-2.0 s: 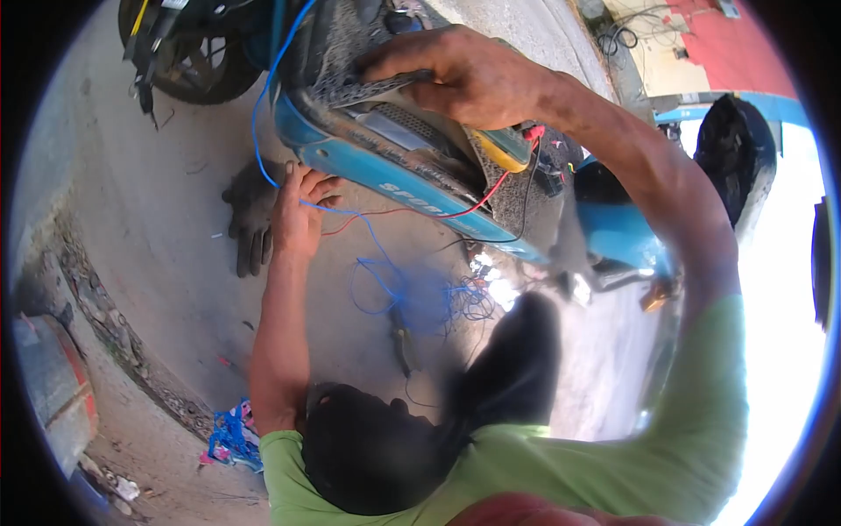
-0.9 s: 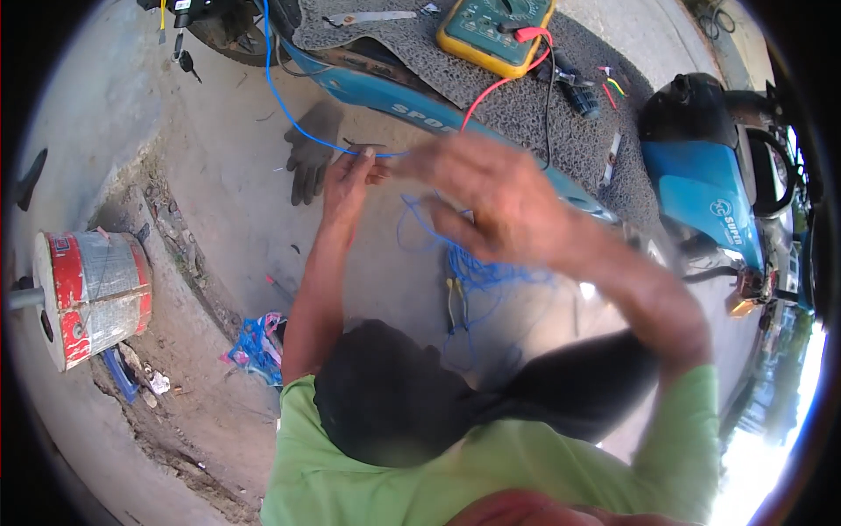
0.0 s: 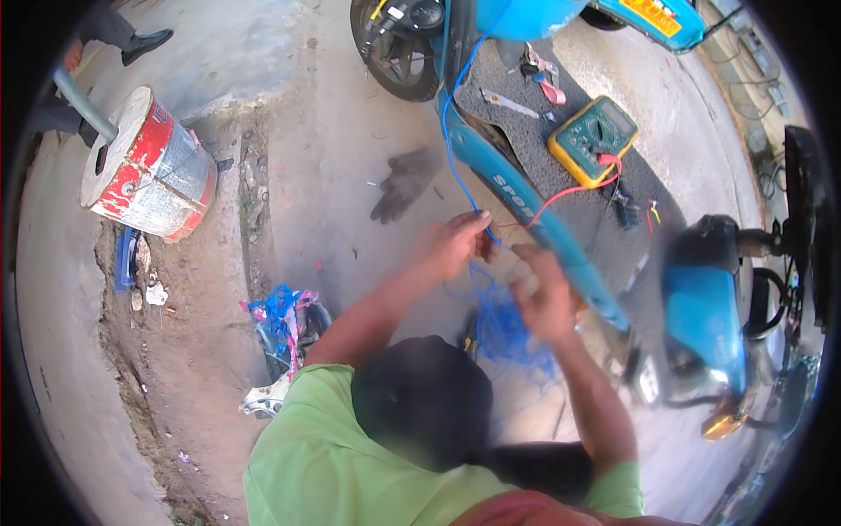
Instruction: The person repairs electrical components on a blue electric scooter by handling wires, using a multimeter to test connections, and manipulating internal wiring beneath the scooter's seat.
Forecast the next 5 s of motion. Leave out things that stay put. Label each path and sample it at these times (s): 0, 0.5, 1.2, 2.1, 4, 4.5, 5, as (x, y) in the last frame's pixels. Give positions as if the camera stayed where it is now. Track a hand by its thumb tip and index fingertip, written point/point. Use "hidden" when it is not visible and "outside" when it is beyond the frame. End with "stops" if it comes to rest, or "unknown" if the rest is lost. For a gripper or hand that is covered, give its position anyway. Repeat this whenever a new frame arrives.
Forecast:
blue electrical wire: (481, 221) (488, 232) (490, 197) (520, 224) (499, 303) (485, 303) (519, 241)
left hand: (481, 214)/(492, 233) (459, 197)/(471, 213) (431, 169)/(439, 173) (344, 112)/(345, 116) unknown
right hand: (516, 277)/(518, 255) (513, 255)/(513, 248) (566, 222)/(566, 211) (574, 223)/(586, 222) (606, 232)/(609, 222) (601, 232)/(604, 222) (586, 232)/(587, 225)

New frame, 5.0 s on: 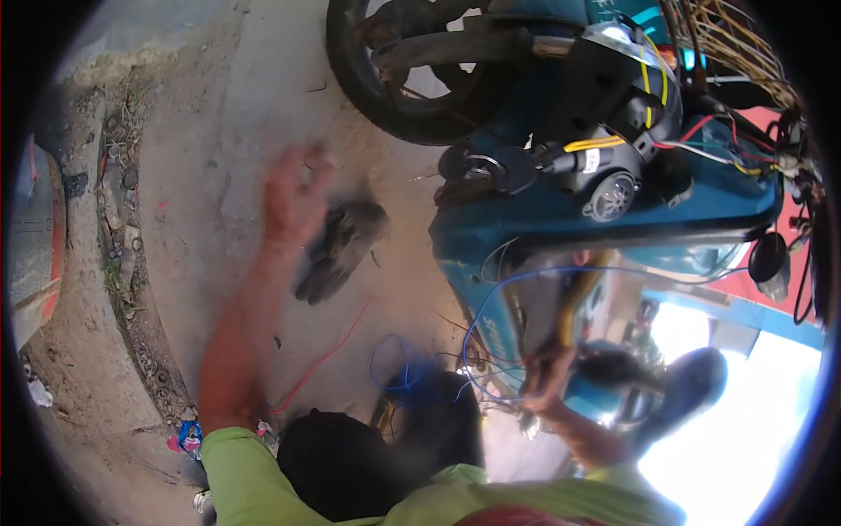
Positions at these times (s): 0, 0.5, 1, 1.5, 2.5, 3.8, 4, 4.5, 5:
blue electrical wire: (467, 345) (441, 331) (433, 316) (430, 314) (425, 356) (414, 369) (408, 337) (447, 382) (452, 382)
left hand: (325, 163)/(321, 148) (430, 191)/(434, 203) (438, 180)/(446, 199) (436, 183)/(448, 191) (428, 184)/(443, 186) (434, 295)/(428, 287) (392, 215)/(391, 217) (400, 181)/(388, 166) (374, 150)/(366, 134)
right hand: (535, 360)/(538, 355) (529, 362)/(533, 360) (530, 361)/(532, 360) (522, 364)/(533, 356) (530, 360)/(542, 355) (443, 384)/(433, 377) (446, 382)/(436, 377) (467, 436)/(461, 434) (486, 434)/(484, 435)

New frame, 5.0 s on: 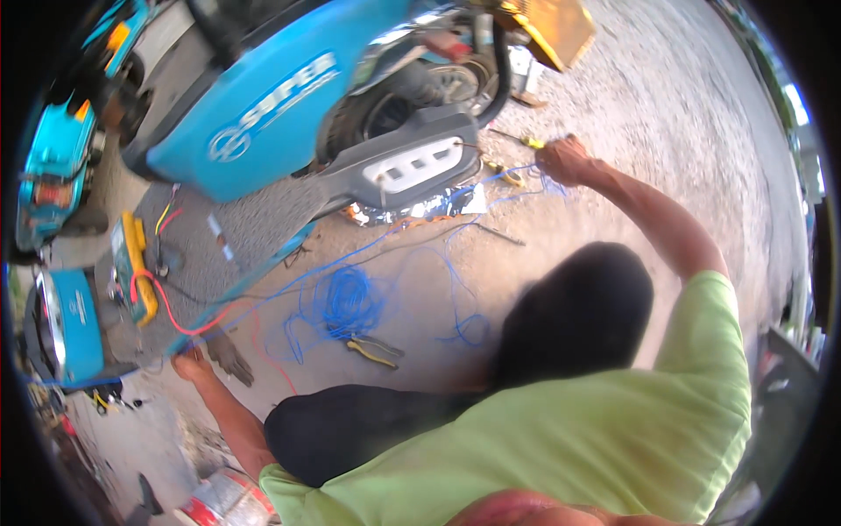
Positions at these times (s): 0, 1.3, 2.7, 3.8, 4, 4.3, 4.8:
blue electrical wire: (352, 263) (340, 283) (313, 288) (288, 273) (286, 275) (283, 280) (277, 286)
left hand: (174, 349)/(174, 344) (174, 349)/(175, 340) (176, 347)/(176, 338) (175, 348)/(176, 343) (174, 349)/(176, 343) (175, 361)/(183, 354) (267, 346)/(272, 340)
right hand: (542, 166)/(547, 168) (558, 174)/(544, 173) (391, 277)/(383, 266) (331, 205)/(330, 212) (327, 207)/(325, 213) (324, 208)/(320, 216) (320, 209)/(317, 222)

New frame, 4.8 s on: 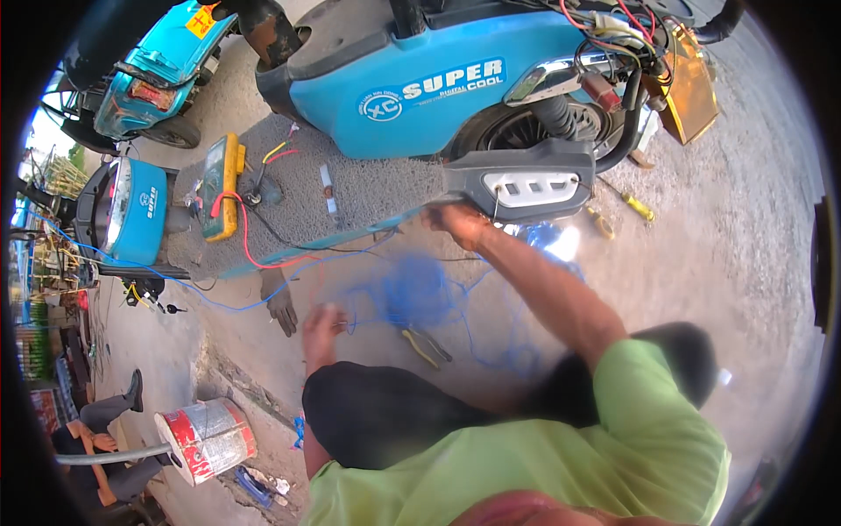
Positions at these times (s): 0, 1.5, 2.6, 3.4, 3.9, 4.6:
left hand: (327, 303)/(333, 300) (417, 214)/(437, 208) (426, 209)/(439, 212) (429, 210)/(446, 203) (423, 212)/(439, 204) (420, 214)/(436, 199)
right hand: (428, 196)/(420, 207) (446, 205)/(444, 207) (479, 147)/(487, 140) (469, 150)/(474, 137) (507, 174)/(499, 157) (500, 192)/(503, 182)

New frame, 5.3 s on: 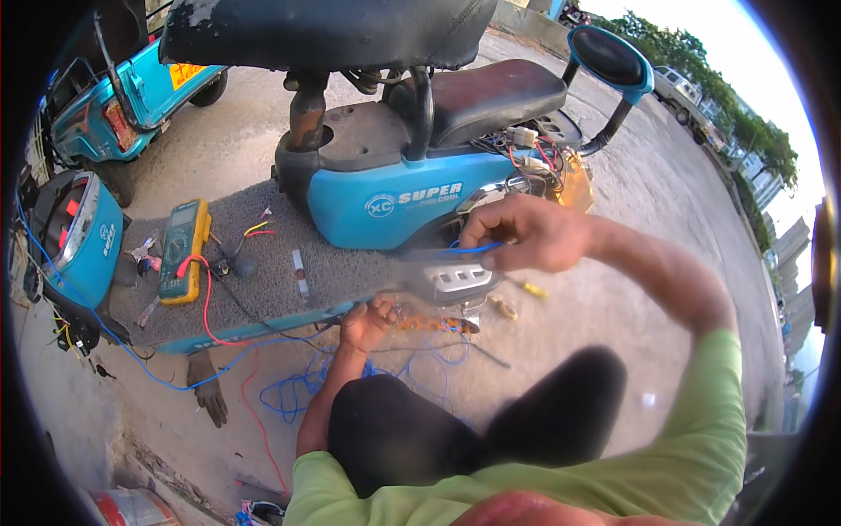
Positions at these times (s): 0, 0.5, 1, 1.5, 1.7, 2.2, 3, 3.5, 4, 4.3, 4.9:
blue electrical wire: (470, 249) (482, 206) (494, 232) (504, 145) (472, 163) (359, 276) (369, 281) (367, 287) (356, 295) (358, 293) (340, 273)
yellow-handled pliers: hidden hidden hidden hidden hidden hidden hidden hidden (362, 431) (355, 434) (280, 439)
left hand: (359, 307)/(372, 295) (358, 307)/(373, 297) (356, 305)/(373, 292) (357, 306)/(374, 292) (364, 308)/(382, 303) (360, 294)/(328, 254) (254, 285)/(258, 270) (210, 310)/(213, 304) (345, 433)/(336, 445) (351, 434)/(335, 441) (282, 459)/(281, 451)
right hand: (488, 263)/(475, 254) (524, 209)/(529, 197) (523, 225)/(520, 227) (542, 149)/(513, 139) (506, 167)/(480, 159) (412, 286)/(386, 281) (422, 257)/(416, 256) (419, 257)/(416, 259) (411, 266)/(408, 265) (406, 266)/(402, 264) (387, 267)/(383, 270)

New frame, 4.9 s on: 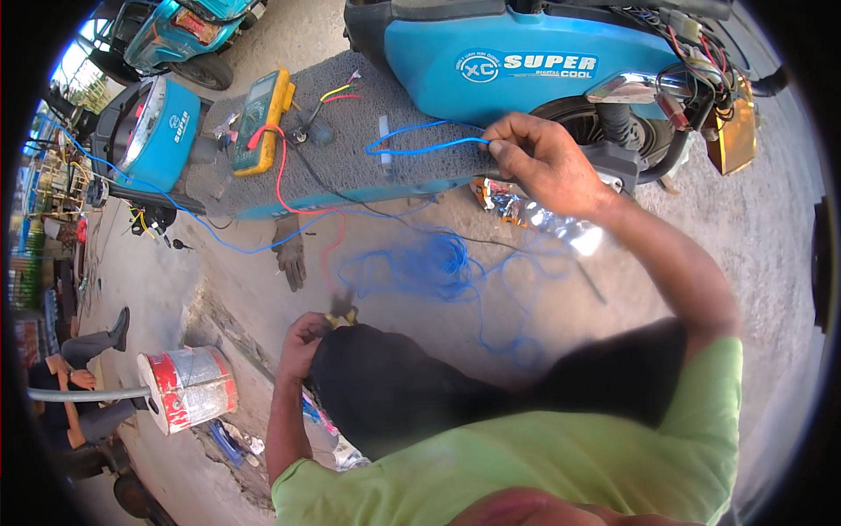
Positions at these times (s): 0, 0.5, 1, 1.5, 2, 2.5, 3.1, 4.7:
blue electrical wire: (434, 147) (434, 135) (433, 142) (417, 170) (415, 179) (441, 162) (426, 176) (414, 193)
yellow-handled pliers: (340, 316) (409, 231) (438, 199) (455, 192) (455, 200) (468, 188) (438, 221) (414, 247)
left hand: (338, 336)/(340, 327) (397, 275)/(406, 251) (442, 258)/(450, 222) (462, 253)/(464, 214) (452, 243)/(455, 205) (456, 226)/(456, 189) (441, 255)/(438, 236) (420, 311)/(431, 285)
right hand: (493, 149)/(488, 153) (497, 149)/(477, 135) (498, 154)/(499, 130) (488, 172)/(492, 154) (494, 178)/(492, 157) (506, 170)/(506, 147) (520, 191)/(501, 176) (436, 228)/(430, 226)

